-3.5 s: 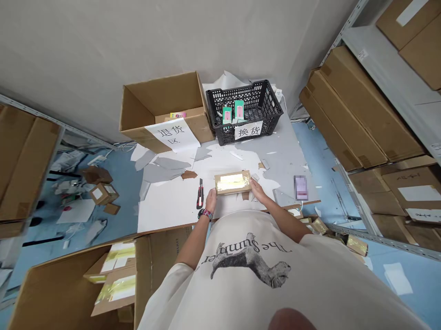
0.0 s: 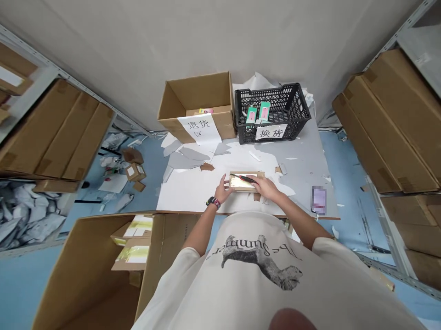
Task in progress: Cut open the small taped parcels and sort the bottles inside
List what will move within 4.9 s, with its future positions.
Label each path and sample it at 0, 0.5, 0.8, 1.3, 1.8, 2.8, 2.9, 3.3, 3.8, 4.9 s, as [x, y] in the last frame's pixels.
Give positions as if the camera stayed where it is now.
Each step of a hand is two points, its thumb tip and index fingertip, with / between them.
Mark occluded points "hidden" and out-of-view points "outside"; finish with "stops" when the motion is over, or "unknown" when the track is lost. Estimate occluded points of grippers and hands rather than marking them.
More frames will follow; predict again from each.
red and black utility knife: [247, 180] [247, 180] [248, 179] [268, 180] [283, 181] [310, 192] [311, 191] [293, 195] [279, 194] hidden
left hand: [235, 188]/[226, 173] [235, 189]/[232, 172] [235, 189]/[232, 173] [234, 190]/[231, 175] [235, 190]/[231, 175] [236, 189]/[234, 175] [236, 187]/[237, 172] [255, 184]/[260, 174] [255, 181]/[258, 174] [260, 194]/[262, 183]
right hand: [254, 183]/[247, 176] [252, 182]/[241, 177] [253, 182]/[240, 176] [271, 182]/[261, 179] [289, 185]/[277, 180] [315, 200]/[303, 188] [318, 199]/[311, 189] [288, 199]/[288, 188] [278, 199]/[276, 189] unknown

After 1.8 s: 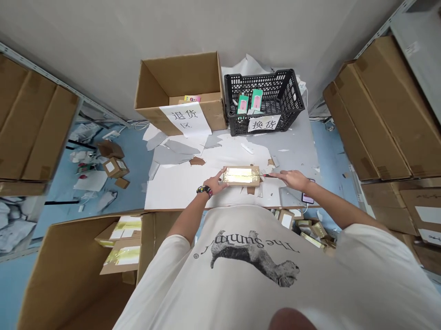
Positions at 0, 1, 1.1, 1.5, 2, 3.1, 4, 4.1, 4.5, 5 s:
red and black utility knife: [277, 175] [303, 186] [304, 185] [288, 190] [274, 187] hidden [277, 179] [281, 185] [287, 175] [212, 182]
left hand: [228, 185]/[223, 170] [229, 184]/[227, 170] [230, 182]/[229, 167] [249, 178]/[253, 169] [249, 176]/[251, 168] [253, 189]/[256, 177] [254, 186]/[254, 178] [254, 185]/[255, 177] [252, 177]/[251, 169] [212, 177]/[213, 176]
right hand: [282, 179]/[270, 174] [306, 192]/[295, 181] [309, 191]/[303, 181] [281, 193]/[281, 182] [271, 192]/[269, 182] unknown

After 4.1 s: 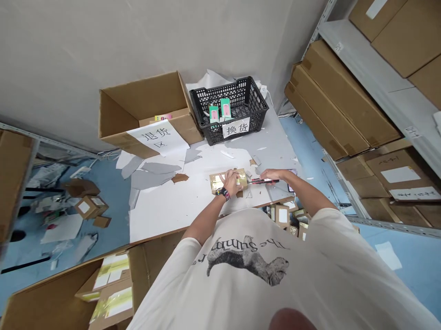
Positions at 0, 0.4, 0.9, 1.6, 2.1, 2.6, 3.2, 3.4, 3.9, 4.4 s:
red and black utility knife: [263, 181] [267, 171] [196, 195] [199, 202] [194, 210] [201, 203] [205, 202] [205, 200] [207, 196] [182, 195]
left hand: [241, 187]/[239, 180] [236, 180]/[233, 173] [196, 189]/[197, 189] [207, 198]/[208, 199] [195, 200]/[200, 202] [203, 208]/[201, 199] [207, 203]/[210, 194] [206, 202]/[208, 192] [206, 200]/[208, 191] [186, 200]/[182, 194]
right hand: [256, 179]/[261, 179] [269, 169]/[265, 175] [225, 193]/[223, 183] [228, 191]/[223, 190] [226, 189]/[227, 192] [226, 186]/[222, 186] [227, 184]/[222, 186] [225, 184]/[222, 187] [224, 183]/[221, 184] [229, 186]/[226, 184]

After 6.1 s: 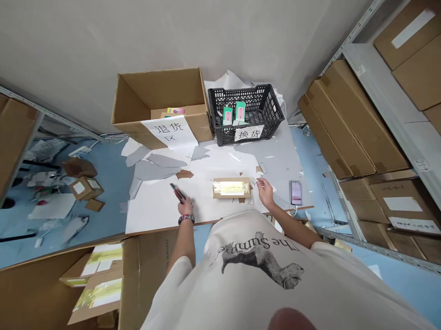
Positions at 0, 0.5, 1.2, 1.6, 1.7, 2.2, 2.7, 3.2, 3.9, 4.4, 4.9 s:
red and black utility knife: [179, 194] [238, 175] [231, 186] [261, 183] [263, 184] [269, 184] [271, 185] [278, 186] [283, 188] [268, 190] [262, 185]
left hand: [192, 195]/[190, 196] [216, 194]/[209, 185] [221, 193]/[216, 175] [221, 192]/[216, 176] [221, 192]/[216, 176] [220, 192]/[216, 176] [221, 192]/[217, 176] [225, 186]/[221, 175] [227, 183]/[230, 173] [243, 181]/[245, 171] [243, 179]/[245, 171]
right hand: [257, 182]/[255, 180] [239, 179]/[237, 171] [239, 188]/[224, 184] [261, 187]/[249, 183] [267, 188]/[254, 184] [280, 189]/[264, 184] [281, 189]/[266, 182] [283, 191]/[275, 185] [282, 192]/[280, 187] [269, 193]/[265, 186] [264, 190]/[260, 181]

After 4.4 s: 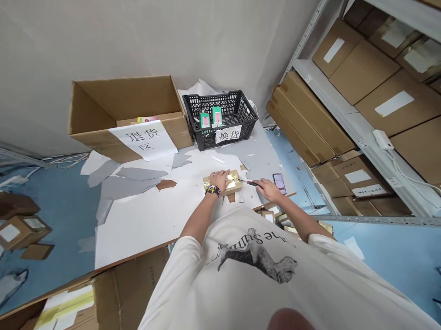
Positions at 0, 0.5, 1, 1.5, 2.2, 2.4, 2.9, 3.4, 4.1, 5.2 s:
red and black utility knife: [256, 184] [249, 181] [246, 178] [261, 181] [239, 169] [249, 176] [253, 179] [255, 180] [253, 171] [195, 194]
left hand: [231, 180]/[231, 171] [231, 178]/[231, 171] [231, 177]/[231, 172] [233, 185]/[235, 177] [238, 190]/[233, 183] [237, 189]/[234, 183] [237, 189]/[235, 183] [238, 190]/[237, 184] [238, 188]/[234, 176] [196, 197]/[198, 192]
right hand: [257, 187]/[253, 181] [253, 185]/[247, 177] [250, 182]/[244, 175] [260, 180]/[255, 174] [237, 172]/[237, 170] [250, 177]/[249, 180] [250, 181]/[253, 183] [249, 183]/[255, 184] [253, 173]/[251, 171] [222, 196]/[218, 191]

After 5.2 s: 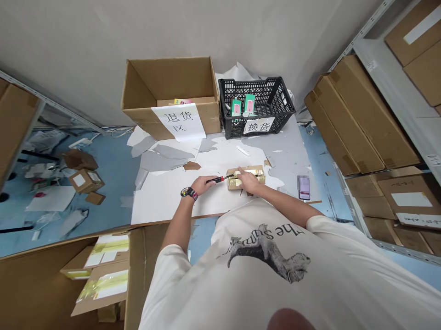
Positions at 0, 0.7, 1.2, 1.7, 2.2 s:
red and black utility knife: [216, 180] [214, 180] [214, 189] [204, 197] [222, 186]
left hand: [217, 182]/[219, 179] [214, 182]/[218, 180] [215, 189]/[219, 187] [207, 199]/[208, 191] [222, 191]/[224, 181]
right hand: [241, 187]/[237, 181] [239, 184]/[238, 182] [239, 183]/[240, 184] [240, 177]/[235, 167] [238, 174]/[235, 167]

